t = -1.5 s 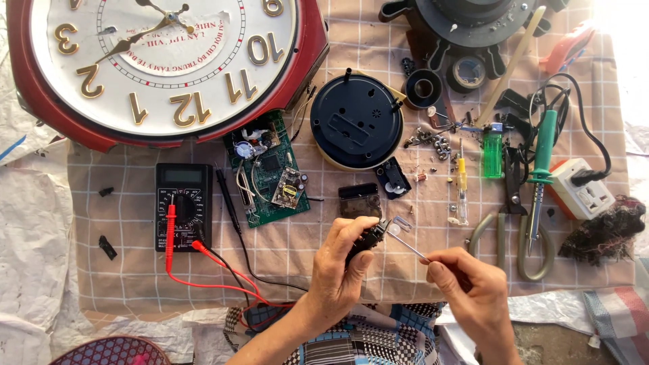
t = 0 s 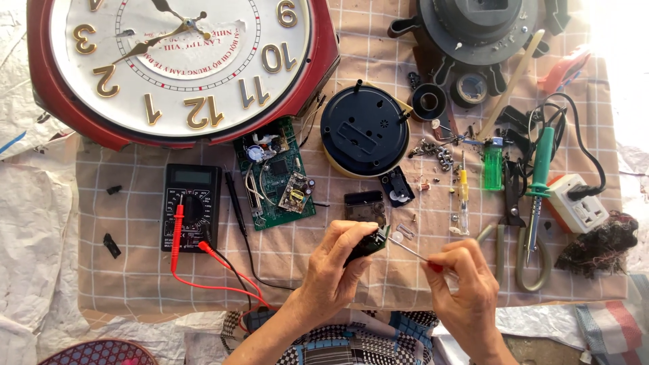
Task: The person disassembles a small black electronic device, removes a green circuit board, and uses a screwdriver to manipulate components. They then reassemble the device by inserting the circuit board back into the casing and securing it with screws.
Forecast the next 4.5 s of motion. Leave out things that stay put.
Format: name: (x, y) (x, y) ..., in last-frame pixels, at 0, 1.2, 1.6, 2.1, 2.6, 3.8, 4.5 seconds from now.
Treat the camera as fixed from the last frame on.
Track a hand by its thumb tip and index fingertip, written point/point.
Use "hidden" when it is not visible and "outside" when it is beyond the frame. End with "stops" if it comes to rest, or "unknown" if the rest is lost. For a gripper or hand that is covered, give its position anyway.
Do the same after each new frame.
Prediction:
narrow brown and green circuit board: (365, 245) (359, 245) (360, 244) (384, 255) (398, 265) (399, 261) (396, 259)
small red-handled screwdriver: (422, 259) (411, 256) (427, 259) (418, 237) (425, 241) (423, 236) (435, 236)
left hand: (366, 258)/(371, 226) (360, 257)/(366, 227) (359, 261)/(366, 224) (384, 269)/(386, 241) (395, 278)/(401, 250) (405, 277)/(405, 240) (400, 272)/(402, 242)
right hand: (423, 263)/(433, 264) (426, 265)/(407, 256) (431, 253)/(443, 262) (402, 249)/(390, 245) (408, 255)/(399, 254) (422, 248)/(413, 263) (426, 247)/(425, 251)

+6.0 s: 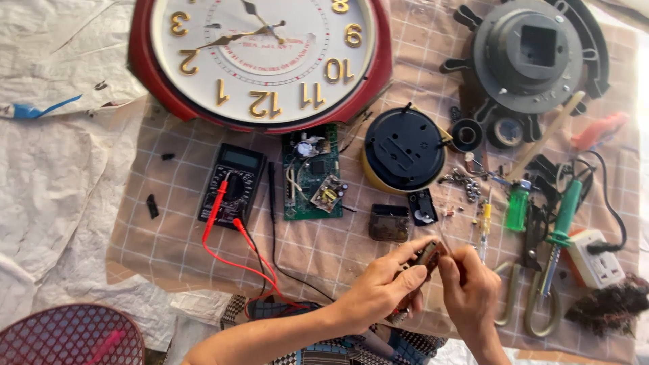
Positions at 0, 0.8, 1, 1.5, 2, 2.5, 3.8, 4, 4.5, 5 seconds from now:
narrow brown and green circuit board: (418, 274) (424, 264) (420, 262) (432, 261) (420, 259) (385, 237) (415, 251) (414, 249) (405, 247) (388, 233)
small red-handled screwdriver: (446, 249) (454, 236) (443, 244) (447, 235) (432, 243) (459, 250) (438, 268) (443, 264) (433, 264) (430, 249)
left hand: (423, 270)/(435, 238) (431, 279)/(430, 238) (425, 272)/(423, 232) (435, 275)/(439, 238) (423, 259)/(430, 228) (384, 207)/(409, 197) (396, 255)/(430, 239) (403, 256)/(426, 233) (396, 256)/(418, 234) (385, 244)/(401, 214)
right hand: (445, 258)/(448, 268) (448, 250)/(440, 269) (441, 255)/(437, 263) (450, 248)/(438, 265) (437, 251)/(436, 263) (470, 256)/(465, 256) (457, 275)/(423, 288) (450, 272)/(439, 277) (446, 274)/(420, 286) (451, 260)/(434, 241)

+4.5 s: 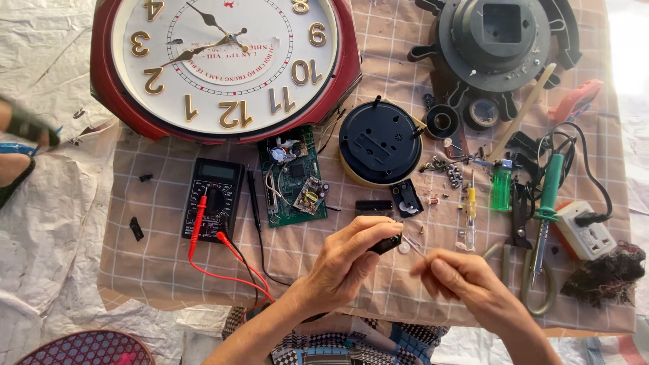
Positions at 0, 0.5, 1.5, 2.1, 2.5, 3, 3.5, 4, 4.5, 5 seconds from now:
narrow brown and green circuit board: (383, 243) (367, 231) (398, 259) (395, 263) (366, 275) (330, 266) (313, 264) (319, 262) (307, 279) (158, 212)
small red-handled screwdriver: (421, 254) (416, 240) (429, 257) (440, 266) (450, 216) (451, 206) (460, 209) (462, 210) (467, 214) (463, 209)
left hand: (375, 254)/(395, 229) (365, 242)/(379, 210) (395, 267)/(410, 239) (393, 270)/(407, 250) (367, 258)/(383, 240) (321, 245)/(342, 230) (306, 248)/(321, 230) (307, 241)/(319, 226) (298, 260)/(305, 239) (136, 200)/(137, 176)
right hand: (434, 264)/(411, 279) (437, 249)/(420, 232) (411, 258)/(416, 248) (411, 270)/(422, 269) (445, 211)/(455, 217) (439, 197)/(455, 189) (454, 201)/(455, 200) (455, 202)/(457, 202) (458, 204)/(460, 208) (454, 200)/(459, 204)

